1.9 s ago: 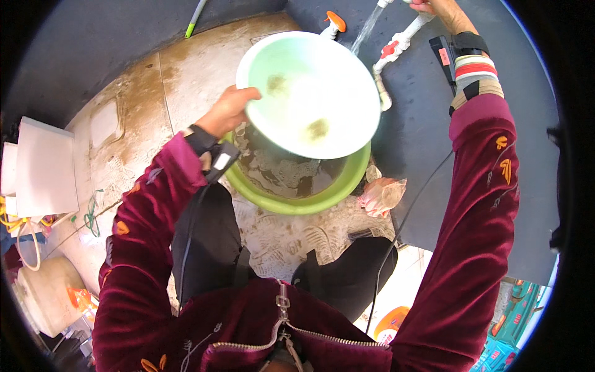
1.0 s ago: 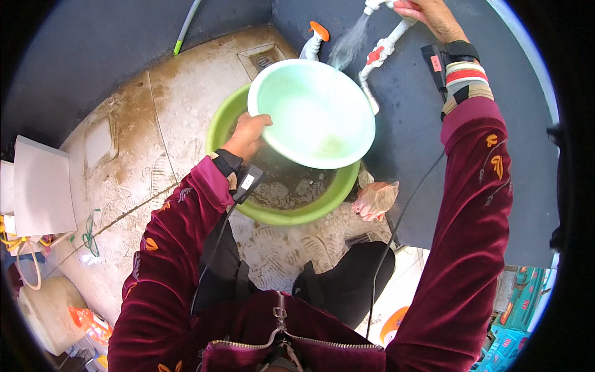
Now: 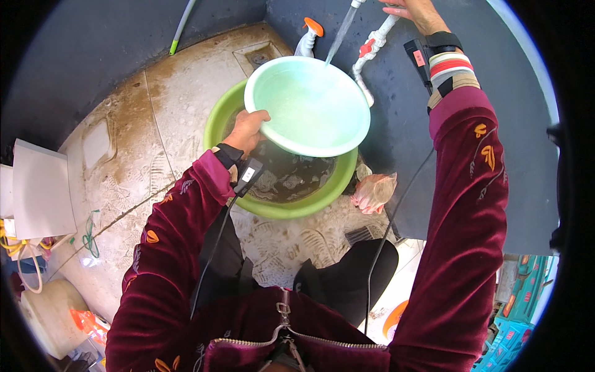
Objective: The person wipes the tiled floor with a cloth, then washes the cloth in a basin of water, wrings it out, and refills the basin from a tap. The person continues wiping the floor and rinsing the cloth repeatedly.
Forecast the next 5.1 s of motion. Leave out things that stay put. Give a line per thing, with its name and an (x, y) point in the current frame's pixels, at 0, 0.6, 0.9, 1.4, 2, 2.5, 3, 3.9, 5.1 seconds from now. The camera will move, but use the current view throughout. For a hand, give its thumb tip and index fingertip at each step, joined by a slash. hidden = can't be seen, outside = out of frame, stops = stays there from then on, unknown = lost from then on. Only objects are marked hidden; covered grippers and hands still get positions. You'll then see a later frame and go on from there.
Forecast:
small mint-green plastic basin: (308, 106) (307, 114) (303, 120) (302, 123) (298, 124) (297, 126) (296, 124) (293, 122) (295, 119)
left hand: (269, 115)/(266, 111) (265, 120)/(264, 115) (260, 124)/(259, 119) (260, 128)/(256, 121) (255, 131)/(251, 119) (255, 135)/(252, 123) (256, 133)/(254, 121) (254, 131)/(251, 120) (255, 130)/(254, 116)
right hand: outside (361, 130)/(364, 136) (354, 142)/(354, 145) (354, 144)/(356, 148) (357, 138)/(353, 137) (352, 145)/(351, 147) (352, 138)/(350, 141) (351, 135)/(350, 137) (355, 131)/(353, 131)

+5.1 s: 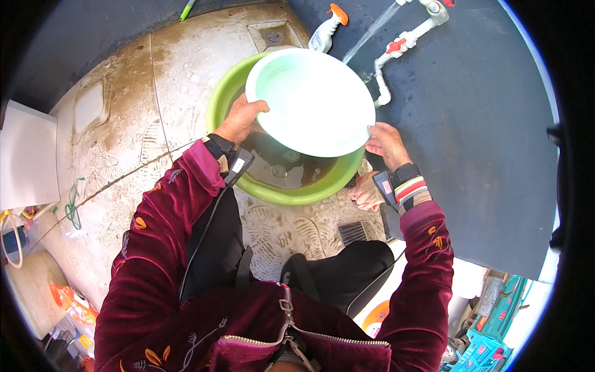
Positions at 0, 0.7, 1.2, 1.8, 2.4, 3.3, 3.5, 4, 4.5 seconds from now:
small mint-green plastic basin: (311, 102) (311, 104) (311, 103) (312, 104) (312, 107) (314, 107) (313, 107) (319, 112) (331, 117)
left hand: (267, 107)/(267, 92) (267, 108)/(266, 92) (267, 108)/(267, 93) (266, 109)/(266, 93) (268, 108)/(266, 95) (268, 109)/(267, 96) (268, 110)/(267, 97) (273, 114)/(273, 100) (291, 118)/(287, 102)

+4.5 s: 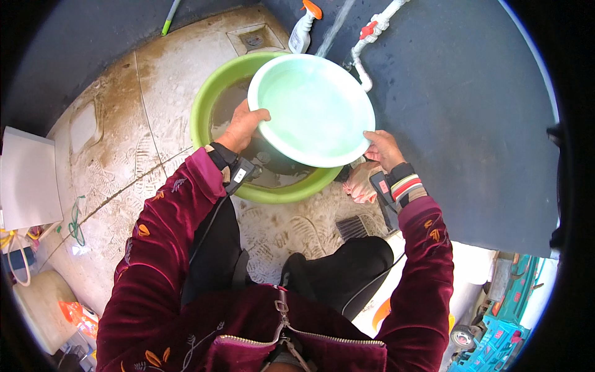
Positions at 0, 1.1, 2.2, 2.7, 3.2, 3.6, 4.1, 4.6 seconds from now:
small mint-green plastic basin: (311, 111) (299, 117) (299, 116) (299, 117) (298, 118) (298, 121) (294, 131) (298, 133)
left hand: (269, 116)/(266, 101) (258, 123)/(257, 106) (259, 125)/(259, 108) (260, 123)/(261, 106) (259, 122)/(262, 109) (258, 124)/(262, 110) (251, 129)/(255, 118) (251, 128)/(253, 116)
right hand: (365, 131)/(365, 136) (349, 141)/(348, 143) outside outside outside outside (349, 135)/(356, 146) (352, 137)/(352, 138)

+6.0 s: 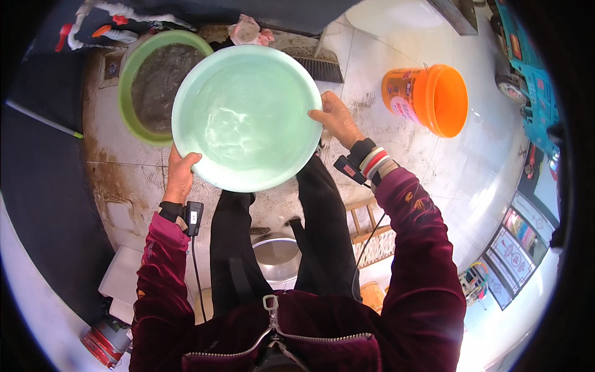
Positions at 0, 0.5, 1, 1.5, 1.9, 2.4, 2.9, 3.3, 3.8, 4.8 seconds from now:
small mint-green plastic basin: (247, 118) (323, 123) (347, 108) (347, 104) stops
dark cleaning cloth: (221, 45) (221, 45) (221, 45) (221, 45) (221, 45) (221, 45) (221, 45) (221, 45) (221, 45) (251, 75)
left hand: (198, 156)/(192, 135) (279, 146)/(272, 130) (319, 121)/(312, 112) (323, 114)/(314, 107) (277, 134)/(274, 135) (193, 181)/(199, 176) (179, 212)/(187, 207) (181, 215)/(190, 210) (184, 218)/(192, 216) (191, 199)/(198, 199)
right hand: (310, 113)/(319, 108) (361, 129)/(365, 126) (374, 117)/(379, 115) (377, 114)/(380, 112) (335, 85)/(335, 74) unknown

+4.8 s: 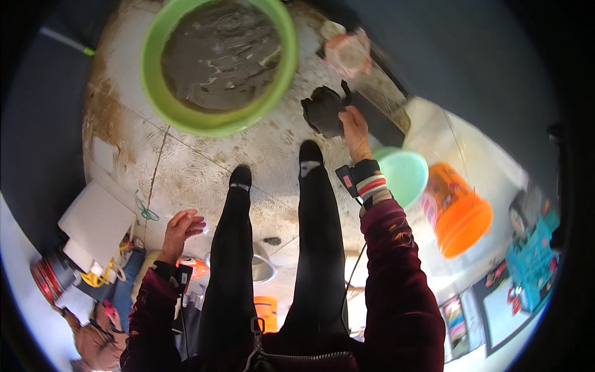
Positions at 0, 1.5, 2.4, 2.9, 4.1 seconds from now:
dark cleaning cloth: (325, 111) (417, 212) (401, 199) stops
orange plastic bucket: (456, 211) (456, 211) (456, 211) (456, 211) (478, 216)
left hand: (189, 214)/(196, 212) (328, 239)/(323, 229) (383, 275)/(381, 267) (372, 286)/(372, 278) (391, 282)/(389, 277)
right hand: (343, 111)/(341, 109) (422, 232)/(424, 227) (399, 243)/(400, 230) (445, 246)/(435, 239) (448, 217)/(445, 208)

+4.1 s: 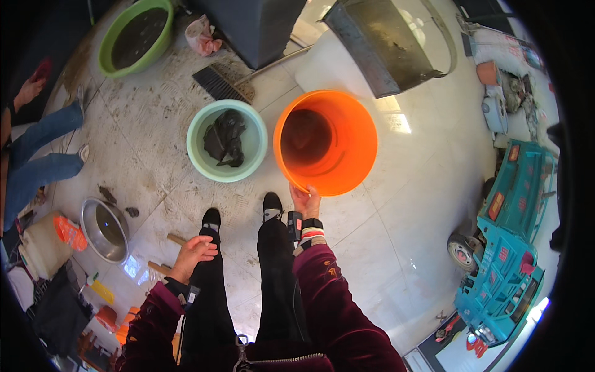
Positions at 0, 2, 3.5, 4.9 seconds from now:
metal dustpan with handle: (383, 45) (383, 45) (412, 28) (387, 34)
left hand: (207, 242)/(211, 240) (193, 230)/(199, 225) (187, 217)/(195, 210) (177, 230)/(183, 224)
right hand: (308, 184)/(307, 178) (255, 212)/(251, 205) (430, 36)/(440, 20) (433, 38)/(443, 30)

